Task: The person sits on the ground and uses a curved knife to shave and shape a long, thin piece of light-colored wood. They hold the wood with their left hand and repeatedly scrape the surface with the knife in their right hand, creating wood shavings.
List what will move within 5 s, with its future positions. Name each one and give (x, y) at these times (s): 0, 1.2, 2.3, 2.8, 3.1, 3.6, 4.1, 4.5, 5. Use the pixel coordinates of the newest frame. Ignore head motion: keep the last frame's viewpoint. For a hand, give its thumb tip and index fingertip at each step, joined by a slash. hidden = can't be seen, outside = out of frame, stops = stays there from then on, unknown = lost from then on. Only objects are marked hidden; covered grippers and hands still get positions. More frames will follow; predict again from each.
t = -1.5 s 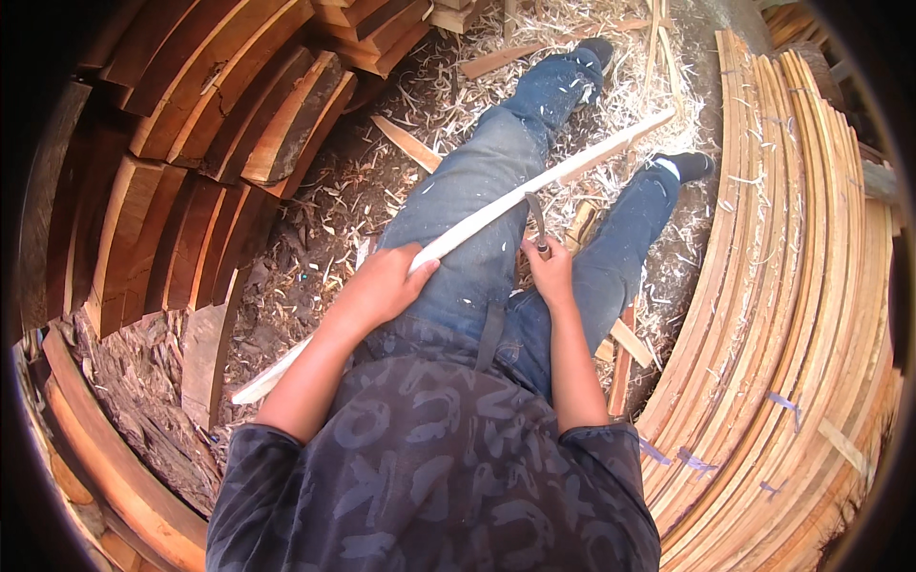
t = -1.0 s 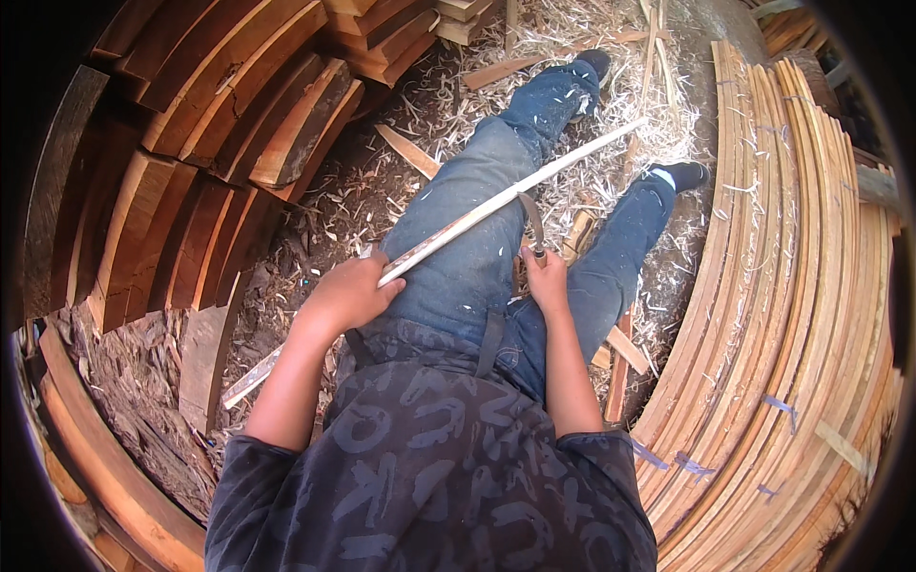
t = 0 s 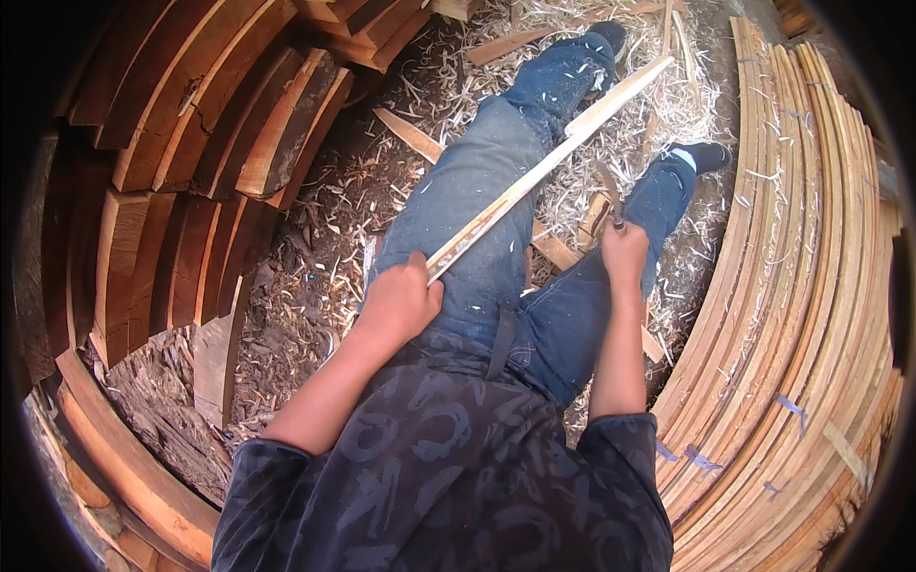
long pale paddle-shaped wood piece: (512, 196) (506, 199) (501, 190) (512, 183) (511, 182) (512, 178) (521, 180) (551, 174) (530, 186)
curved knife: (614, 197) (587, 182) (520, 200) (561, 175) (508, 199) (539, 176) (553, 199) (562, 165) (551, 174)
left hand: (434, 280)/(416, 276) (433, 273)/(418, 275) (426, 270)/(414, 279) (424, 268)/(412, 279) (423, 267)/(411, 275) (425, 264)/(412, 270) (423, 259)/(406, 272) (410, 286)/(400, 257) unknown
right hand: (605, 220)/(607, 231) (586, 203)/(590, 211) (540, 216)/(545, 215) (565, 205)/(569, 209) (539, 214)/(547, 214) (543, 199)/(548, 200) (564, 202)/(561, 219) (514, 177)/(519, 199) (511, 183)/(518, 203)

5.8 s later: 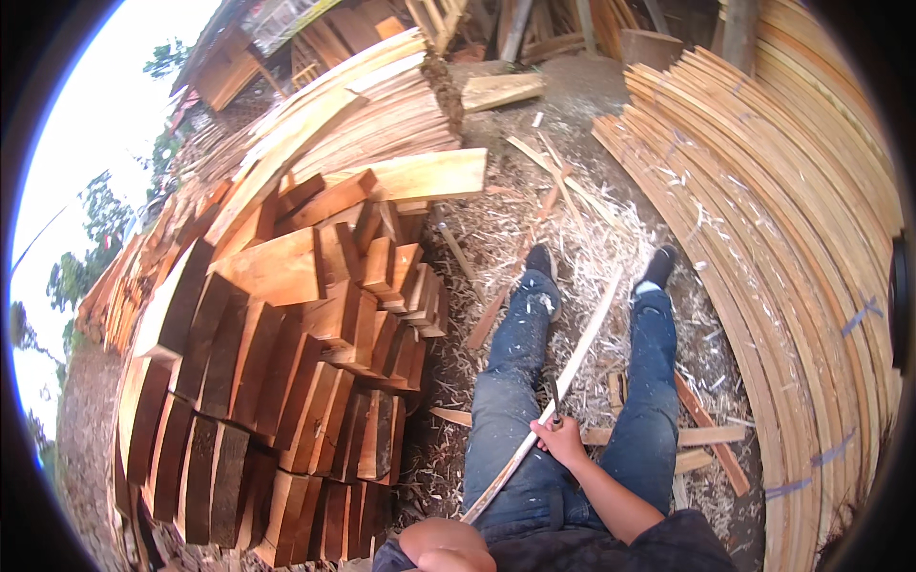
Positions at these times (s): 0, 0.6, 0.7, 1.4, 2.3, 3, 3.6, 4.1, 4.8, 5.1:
long pale paddle-shaped wood piece: (535, 435) (532, 428) (528, 430) (527, 417) (532, 413) (542, 416) (542, 418) (536, 416) (539, 412) (538, 405)
curved knife: (555, 402) (551, 395) (549, 396) (554, 442) (573, 379) (591, 326) (621, 288) (603, 312) (568, 370) (631, 283)
left hand: (433, 562)/(451, 571) (494, 515)/(474, 509) (494, 514)/(475, 510) (486, 515)/(468, 519) (492, 504)/(473, 509) (490, 506)/(469, 507) (503, 504)/(474, 508) (503, 498)/(479, 506) stops
right hand: (534, 423)/(551, 430) (531, 421)/(547, 428) (529, 421)/(546, 427) (558, 452)/(579, 453) (584, 383)/(607, 388) (600, 333)/(623, 345) (625, 301)/(644, 316) (611, 318)/(634, 325) (590, 361)/(610, 356) (635, 294)/(655, 308)

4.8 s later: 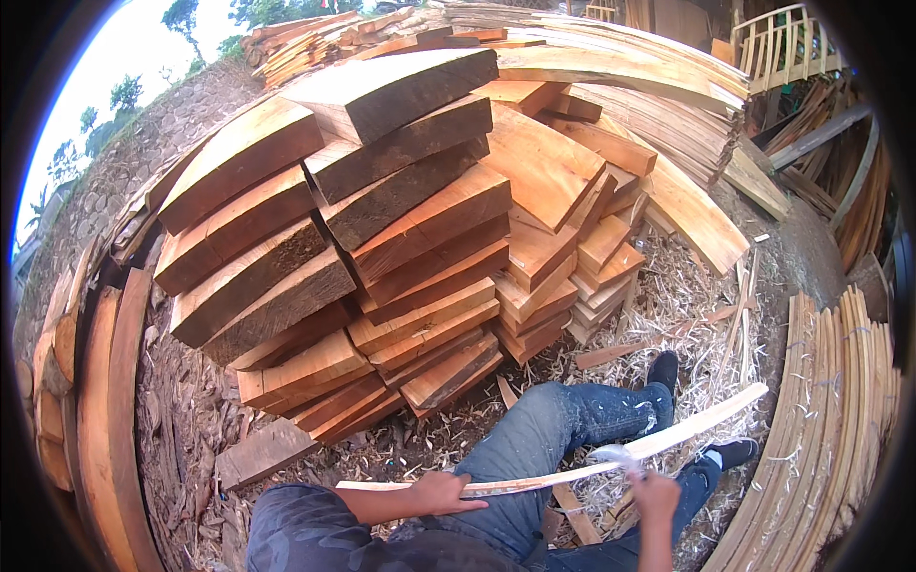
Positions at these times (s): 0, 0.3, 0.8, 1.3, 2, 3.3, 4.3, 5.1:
long pale paddle-shaped wood piece: (580, 473) (585, 467) (584, 465) (582, 462) (535, 498) (531, 493) stops
curved knife: (624, 460) (723, 452) (706, 443) (709, 460) (659, 470) (625, 485) stops
left hand: (485, 506)/(457, 490) (484, 502)/(457, 486) (474, 505)/(451, 483) (466, 503)/(448, 483) (394, 519)/(391, 487) (461, 505)/(440, 500) stops
right hand: (644, 473)/(656, 482) (718, 463)/(714, 485) (705, 457)/(705, 477) (706, 472)/(690, 499) (616, 473)/(629, 475) (631, 499)/(635, 519) (629, 489)/(636, 510) (623, 486)/(633, 507)

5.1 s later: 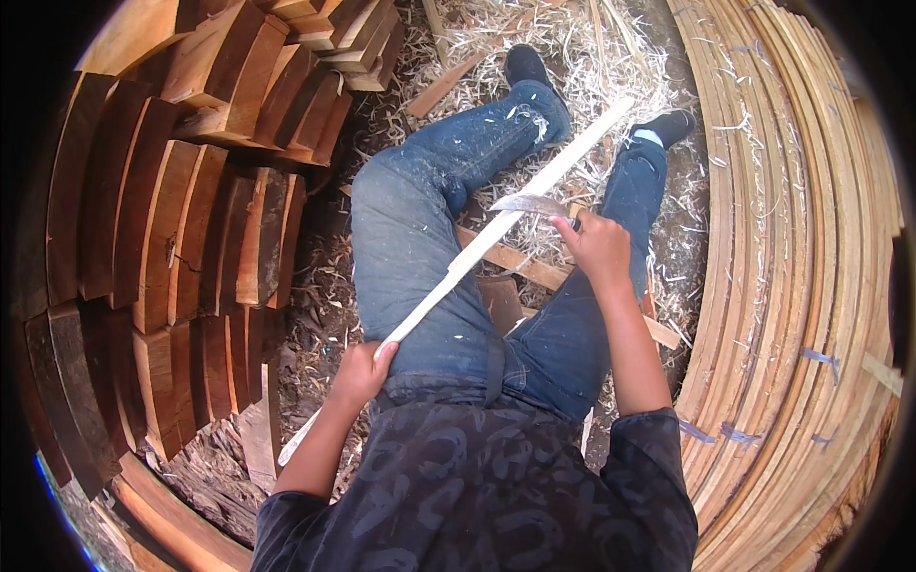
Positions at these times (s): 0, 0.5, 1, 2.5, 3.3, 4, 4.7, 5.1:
curved knife: (548, 209) (583, 202) (545, 204) (599, 158) (636, 153) (677, 168) (633, 156) (625, 159)
left hand: (393, 343)/(381, 360) (392, 346)/(380, 361) (387, 343)/(373, 363) (370, 343)/(357, 373) stops
right hand: (554, 216)/(584, 233) (599, 214)/(616, 235) (571, 205)/(599, 224) (623, 169)/(640, 198) (639, 166)/(652, 197) (669, 183)/(663, 217) (632, 169)/(642, 201) (623, 175)/(634, 206)

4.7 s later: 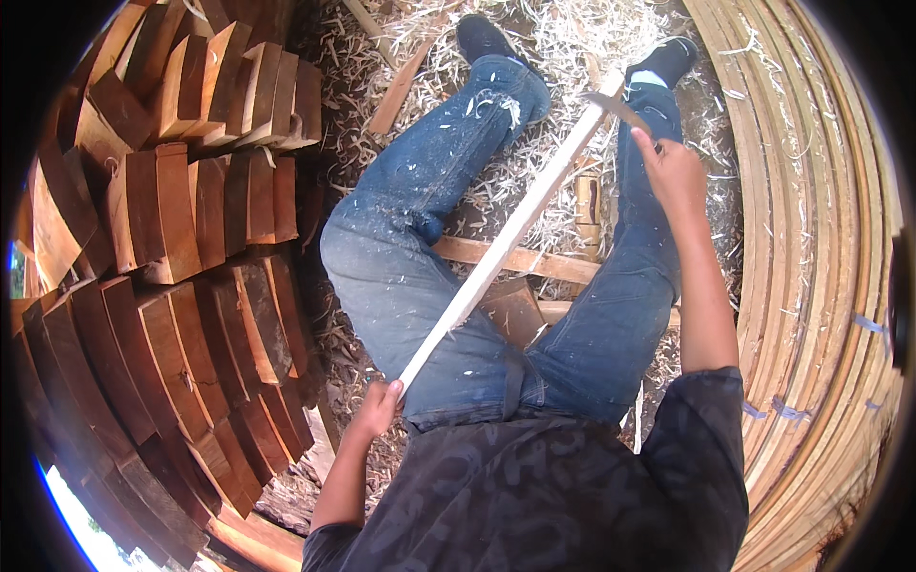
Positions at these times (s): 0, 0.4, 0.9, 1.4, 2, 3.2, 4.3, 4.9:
long pale paddle-shaped wood piece: (461, 306) (459, 305) (456, 309) (462, 307) (470, 303) (480, 293) (449, 285) (445, 281)
curved knife: (625, 114) (617, 120) (522, 276) (528, 252) (521, 252) (524, 227) (494, 185) (484, 178)
left hand: (396, 379)/(392, 409) (395, 380)/(390, 411) (416, 393)/(403, 403) (427, 392)/(412, 401) (433, 388)/(416, 393) (438, 386)/(421, 392) (423, 388)/(412, 394) (424, 385)/(413, 393)
right hand: (627, 134)/(650, 166) (618, 143)/(642, 173) (533, 284)/(574, 286) (533, 264)/(579, 265) (531, 266)/(575, 264) (539, 224)/(583, 219) (505, 192)/(559, 177) (499, 177)/(537, 171)

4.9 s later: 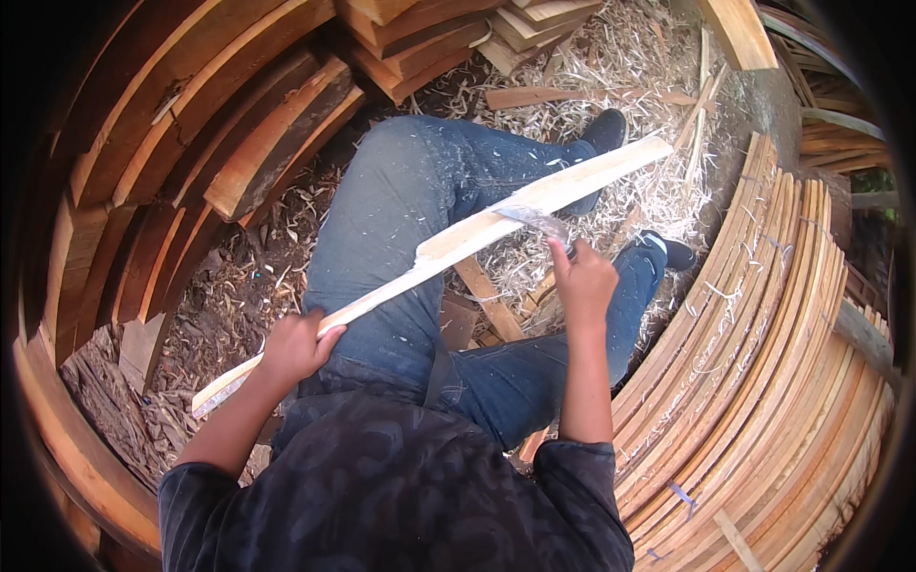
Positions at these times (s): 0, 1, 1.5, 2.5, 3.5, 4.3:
long pale paddle-shaped wood piece: (434, 259) (440, 267) (433, 263) (429, 264) (434, 284) (444, 282)
curved knife: (544, 225) (643, 217) (619, 199) (588, 234) (486, 296) (611, 256)
right hand: (562, 238)/(575, 255) (642, 234)/(640, 259) (615, 219)/(619, 242) (615, 244)/(629, 254) (496, 318)/(504, 318) (589, 274)/(588, 284)

